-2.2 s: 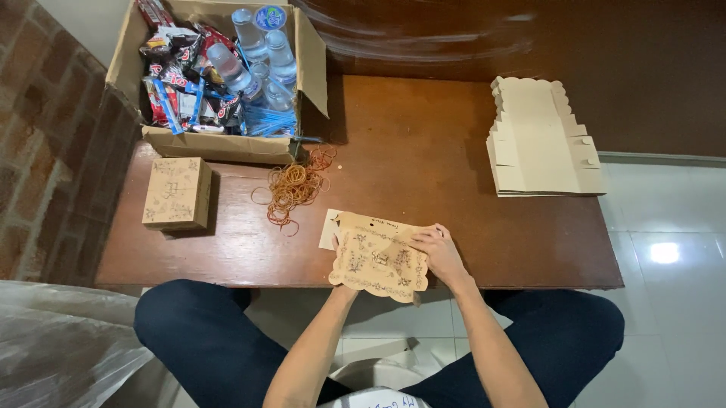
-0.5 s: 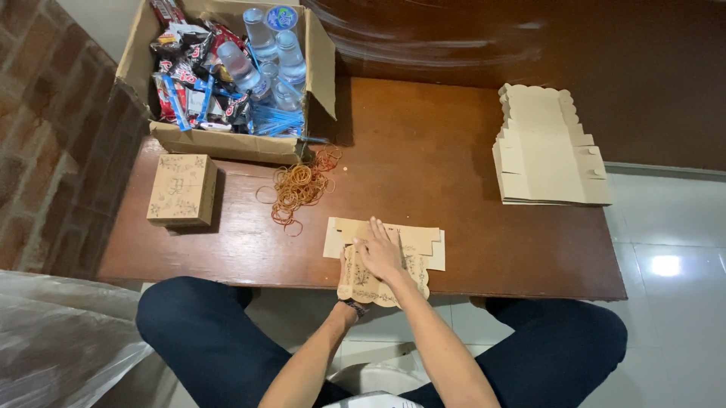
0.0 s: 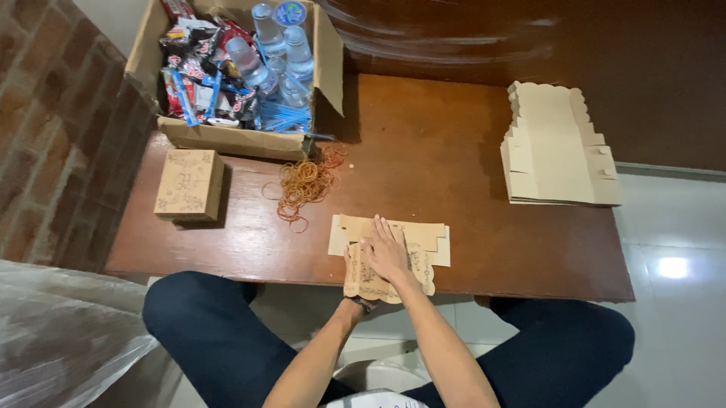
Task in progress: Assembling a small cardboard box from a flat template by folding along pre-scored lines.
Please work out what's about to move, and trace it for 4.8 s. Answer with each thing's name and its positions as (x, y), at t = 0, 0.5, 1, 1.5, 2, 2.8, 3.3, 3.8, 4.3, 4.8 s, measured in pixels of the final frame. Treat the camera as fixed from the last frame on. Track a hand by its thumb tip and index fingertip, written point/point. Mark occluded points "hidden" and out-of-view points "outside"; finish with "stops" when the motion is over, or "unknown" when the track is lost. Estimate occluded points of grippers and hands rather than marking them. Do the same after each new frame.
right hand: (363, 240)/(370, 222) (394, 241)/(405, 222) (415, 244)/(425, 225) (395, 322)/(390, 270) (421, 252)/(409, 234) (399, 255)/(402, 221) (387, 206)/(404, 209) (365, 208)/(359, 199) (361, 224)/(366, 211) (379, 233)/(386, 218)

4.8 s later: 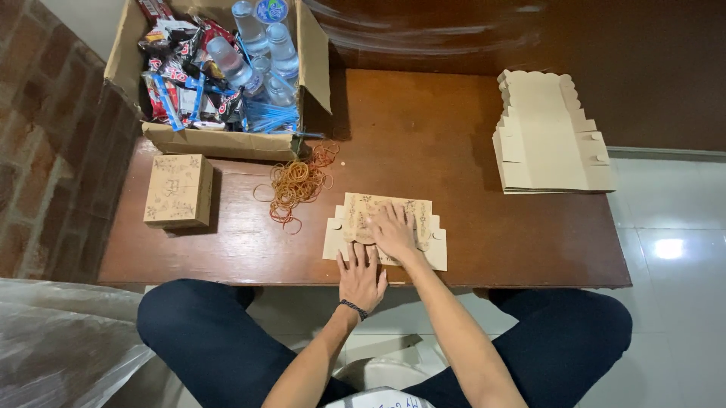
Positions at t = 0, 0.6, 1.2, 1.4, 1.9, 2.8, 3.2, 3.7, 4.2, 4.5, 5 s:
left hand: (384, 272)/(374, 250) (385, 272)/(375, 249) (385, 272)/(376, 251) (384, 272)/(376, 252) (385, 271)/(375, 250) (385, 272)/(375, 249) (376, 263)/(373, 233) (377, 220)/(365, 187) (379, 216)/(361, 192) (384, 258)/(377, 229) (369, 264)/(375, 263)
right hand: (372, 227)/(379, 211) (401, 217)/(418, 199) (361, 215)/(375, 197) (351, 211)/(364, 196) (360, 214)/(365, 196) (438, 236)/(447, 224) (440, 269)/(457, 252) (428, 259)/(452, 243) (429, 265)/(446, 245) (435, 257)/(438, 254) (424, 261)/(428, 262)

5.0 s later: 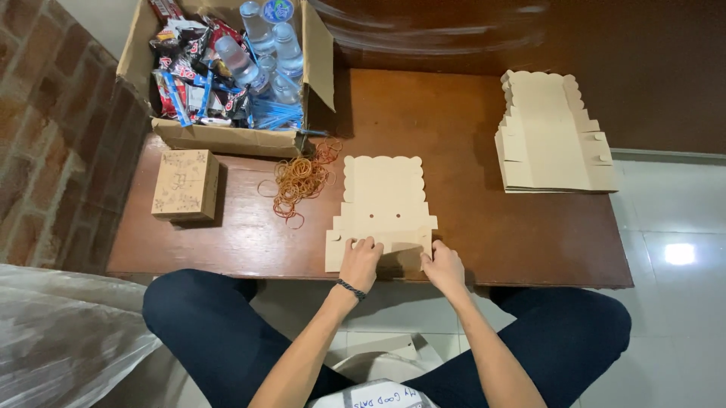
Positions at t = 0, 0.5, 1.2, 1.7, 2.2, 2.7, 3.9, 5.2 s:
scalloped cardboard box template: (383, 216) (381, 205) (380, 204) (383, 208) (385, 210) (382, 213) (368, 213) (369, 212)
left hand: (369, 260)/(376, 258) (372, 261)/(380, 259) (381, 255)/(365, 254) (354, 248)/(347, 245) (408, 287)/(403, 269) (392, 274)/(397, 267) (396, 264)/(395, 269) (397, 261)/(396, 267)
right hand: (423, 257)/(428, 258) (410, 240)/(437, 230) (425, 253)/(429, 255) (421, 260)/(426, 268) (413, 264)/(422, 254) (417, 240)/(423, 245) (403, 262)/(407, 266) (403, 255)/(403, 264)

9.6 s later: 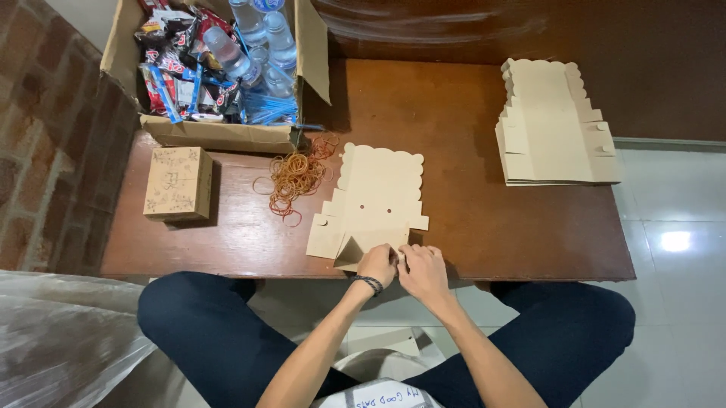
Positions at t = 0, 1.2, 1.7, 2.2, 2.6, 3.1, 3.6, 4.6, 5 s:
left hand: (393, 261)/(394, 262) (351, 250)/(347, 241) (363, 250)/(347, 242) (356, 242)/(340, 238) (347, 241)/(345, 241) (364, 248)/(357, 241) (353, 241)/(350, 244) (325, 237)/(317, 238) (350, 243)/(351, 243)
right hand: (402, 261)/(399, 254) (413, 255)/(419, 264) (418, 253)/(423, 262) (424, 247)/(428, 257) (419, 246)/(426, 258) (371, 267)/(368, 244) (366, 266)/(370, 254) (362, 264)/(350, 248) (357, 262)/(356, 251)

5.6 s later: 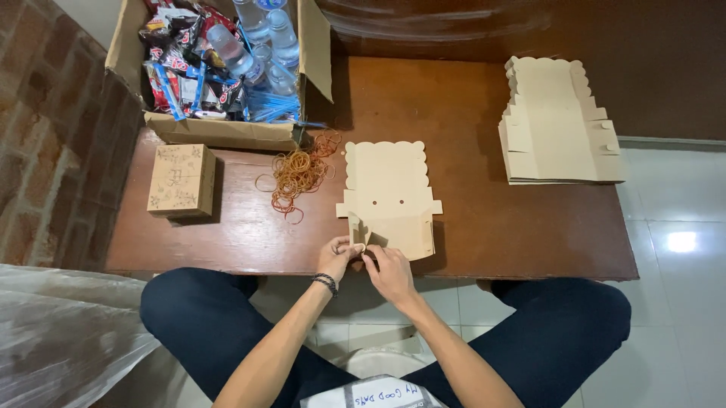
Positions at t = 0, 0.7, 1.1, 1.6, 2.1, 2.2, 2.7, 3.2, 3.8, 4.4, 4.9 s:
right hand: (363, 257)/(366, 249) (364, 255)/(363, 249) (365, 254)/(368, 245) (364, 254)/(366, 245) (365, 254)/(365, 246) (365, 254)/(365, 246) (365, 256)/(360, 250) (365, 256)/(363, 253) (365, 257)/(363, 252) (370, 270)/(363, 252) (374, 267)/(364, 256)

